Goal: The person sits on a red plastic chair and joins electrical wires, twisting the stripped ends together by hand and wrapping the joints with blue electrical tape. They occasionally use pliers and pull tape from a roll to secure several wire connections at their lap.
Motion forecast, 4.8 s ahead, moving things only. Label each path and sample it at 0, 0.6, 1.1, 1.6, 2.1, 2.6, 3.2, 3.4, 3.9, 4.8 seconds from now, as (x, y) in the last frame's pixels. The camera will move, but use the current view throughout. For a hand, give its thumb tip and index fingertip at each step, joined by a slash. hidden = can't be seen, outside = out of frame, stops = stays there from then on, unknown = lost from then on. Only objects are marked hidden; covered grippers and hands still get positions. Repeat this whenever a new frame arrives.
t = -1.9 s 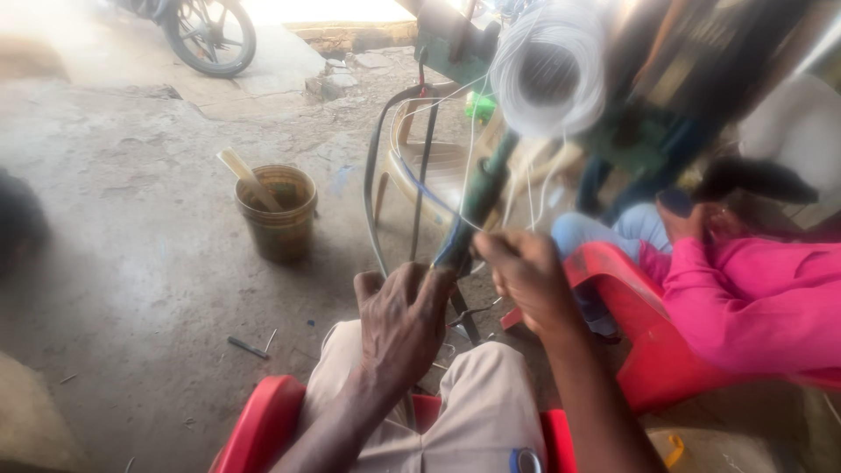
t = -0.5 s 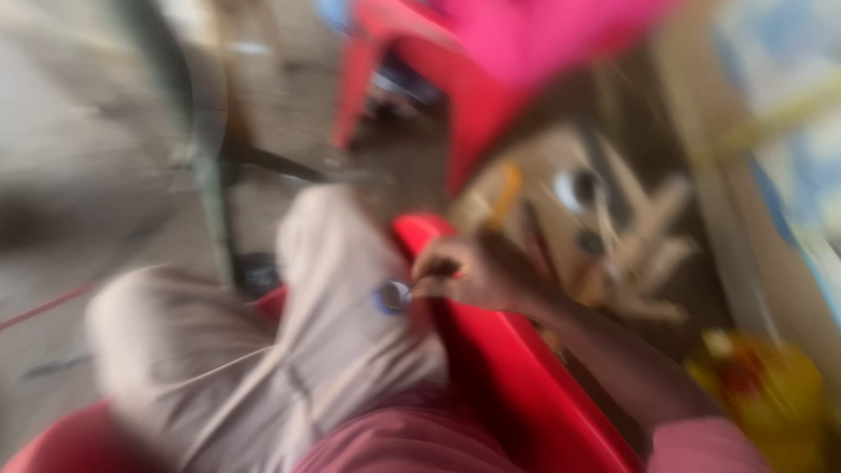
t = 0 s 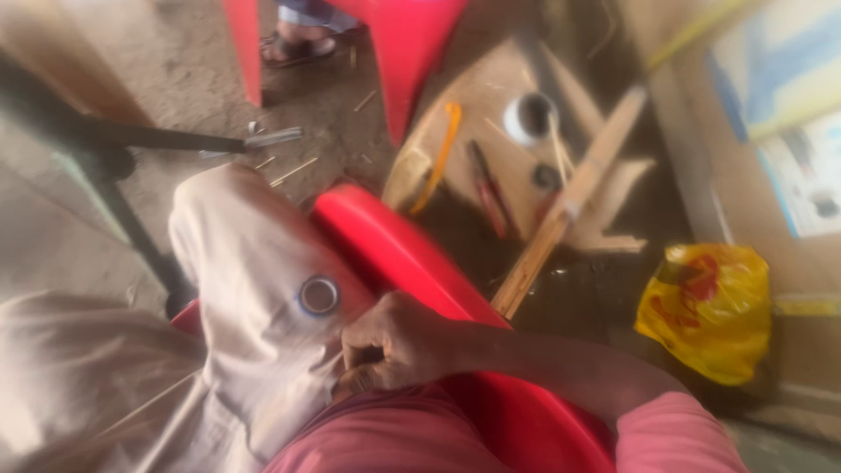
black tape strip: hidden (347, 375) (313, 350) (269, 365) (108, 406) outside outside outside outside outside
left hand: (235, 379)/(203, 358) (328, 383)/(321, 378) (254, 376)/(252, 380) (231, 413)/(228, 408) outside outside outside outside outside outside
right hand: (346, 400)/(360, 372) (375, 406)/(343, 376) (361, 342)/(367, 339) (342, 335)/(304, 315) (179, 345)/(164, 345) outside outside outside outside outside

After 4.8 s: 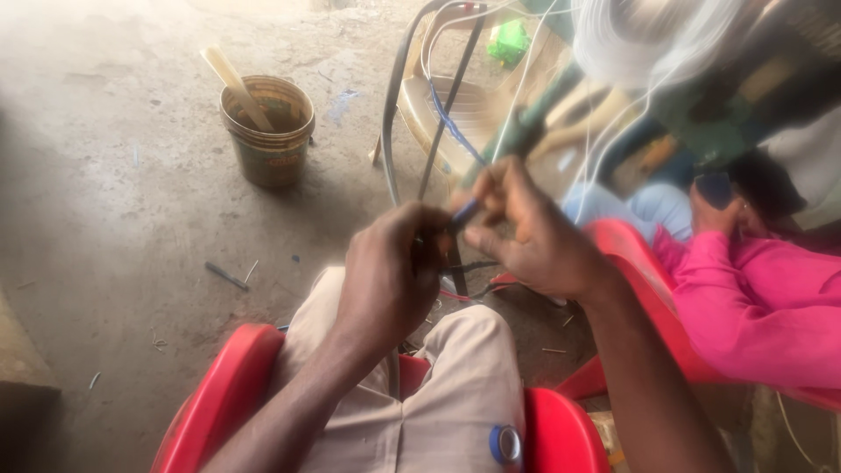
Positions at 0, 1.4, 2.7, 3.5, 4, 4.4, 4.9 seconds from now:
grey cable with taped coloured wires: (459, 221) (423, 205) (430, 168) (415, 166) (424, 161) (412, 158) (415, 148)
left hand: (434, 235)/(442, 226) (418, 218)/(415, 214) (442, 207)/(429, 176) (410, 168)/(421, 171) (408, 168)/(427, 170) (400, 154)/(410, 159) (409, 154)/(416, 146)
right hand: (465, 235)/(478, 202) (474, 174)/(489, 160) (452, 140)/(464, 131) (489, 71)/(524, 48) (444, 163)/(458, 159) (448, 150)/(463, 153) (458, 123)/(460, 113)

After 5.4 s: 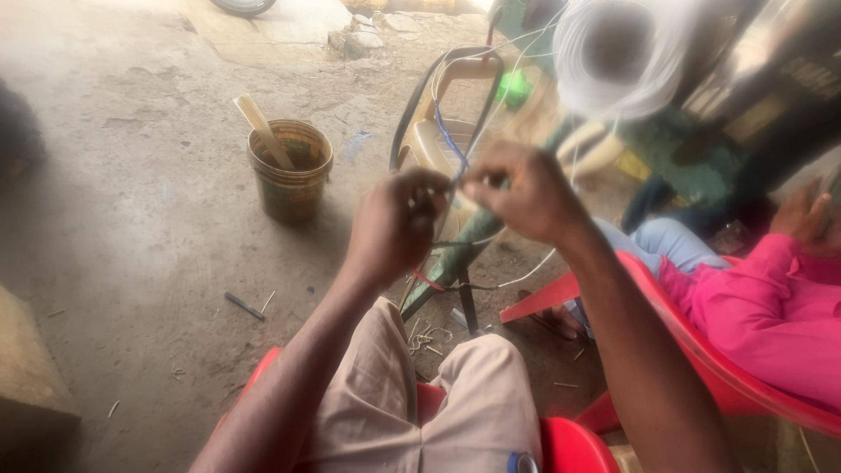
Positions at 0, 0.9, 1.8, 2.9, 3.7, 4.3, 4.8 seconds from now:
grey cable with taped coloured wires: (453, 187) (455, 168) (418, 190) (418, 242) stops
black tape roll with yellow label: hidden outside hidden (367, 430) (187, 444) hidden hidden
left hand: (431, 197)/(445, 191) (454, 184)/(460, 166) outside outside/(361, 461) (302, 459)/(319, 429) unknown

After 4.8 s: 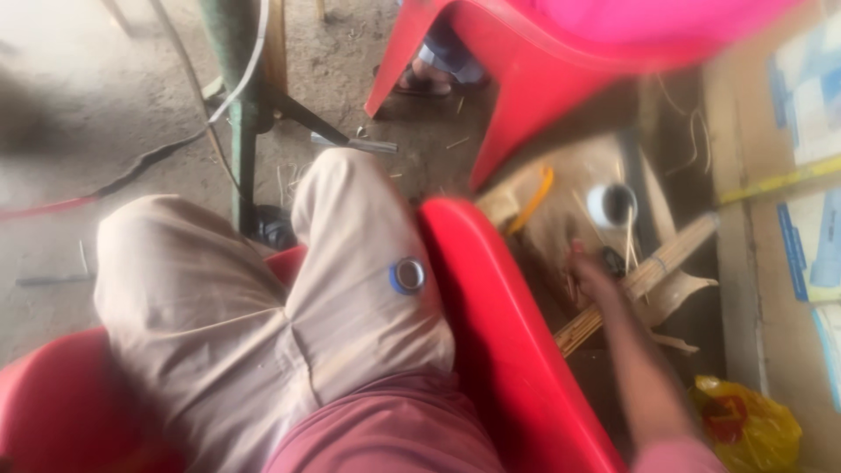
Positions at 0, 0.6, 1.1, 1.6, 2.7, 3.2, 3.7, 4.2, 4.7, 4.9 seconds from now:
black tape roll with yellow label: hidden (147, 356) (179, 350) (156, 349) hidden (87, 345) (106, 346) (125, 347) hidden hidden
red-handled pliers: (578, 256) (254, 392) (196, 397) (231, 351) (169, 397) (162, 389) (182, 375) (185, 371) (274, 270) (310, 229)
left hand: (133, 389)/(130, 354) (27, 423)/(7, 416) (49, 428)/(15, 437) (63, 437)/(39, 429) (60, 386)/(46, 375) (23, 367)/(42, 360) (37, 391)/(28, 360) (56, 381)/(65, 377) outside outside
right hand: (567, 221)/(557, 240) (363, 417)/(293, 418) (288, 437)/(205, 419) (286, 393)/(241, 377) (208, 457)/(159, 422) (213, 444)/(168, 414) (206, 406)/(202, 413) (230, 405)/(178, 397) (312, 306)/(271, 285) (340, 252)/(322, 246)

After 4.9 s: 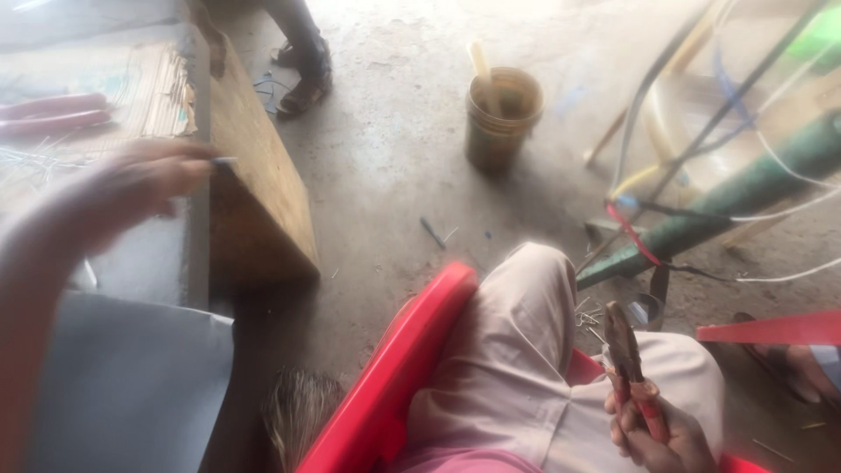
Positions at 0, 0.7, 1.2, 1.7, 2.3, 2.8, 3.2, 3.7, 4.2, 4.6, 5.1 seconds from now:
red-handled pliers: (633, 384) (648, 385) (626, 436) outside outside outside stops
black tape strip with orange backing: hidden hidden hidden hidden hidden outside (684, 439) (671, 435) (653, 428) (643, 441) (641, 441)
left hand: (203, 184)/(217, 165) (106, 200)/(94, 202) (463, 339)/(503, 276) (537, 355)/(552, 345) (611, 399)/(607, 389) outside/(676, 465) (680, 439)/(672, 432) (671, 422)/(668, 430) (640, 409)/(639, 420) (657, 407)/(655, 425) (653, 408)/(654, 414)
right hand: (627, 421)/(617, 400) (634, 446)/(624, 407) outside outside outside outside (693, 459)/(698, 447) (674, 425)/(698, 430) (660, 425)/(672, 417) (664, 420)/(680, 418) (662, 410)/(676, 409)

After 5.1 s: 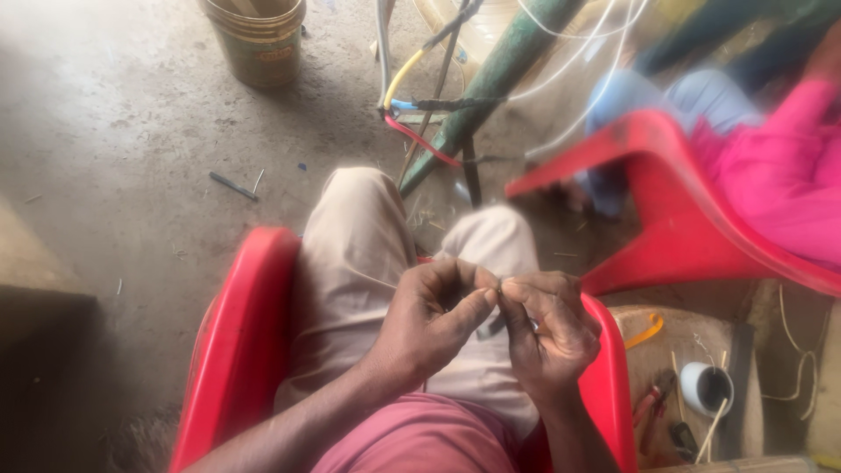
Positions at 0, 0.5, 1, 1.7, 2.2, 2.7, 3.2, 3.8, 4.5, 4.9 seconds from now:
black tape strip with orange backing: (491, 322) (488, 303) (482, 293) (478, 325) (474, 333) (471, 332) (468, 295) (483, 290) (504, 291) (551, 9)
left hand: (492, 291)/(493, 294) (481, 293)/(476, 289) (471, 291)/(471, 290) (470, 288)/(472, 289) (471, 288)/(471, 292) (461, 289)/(459, 291) (447, 294)/(447, 298) (464, 310)/(468, 310) (483, 278)/(480, 268) (450, 33)/(447, 2)
right hand: (498, 289)/(508, 285) (490, 288)/(499, 288) (475, 289)/(489, 287) (479, 288)/(489, 288) (480, 288)/(490, 286) (481, 289)/(489, 284) (474, 291)/(475, 285) (504, 282)/(497, 285) (512, 291)/(489, 288) (572, 64)/(570, 53)

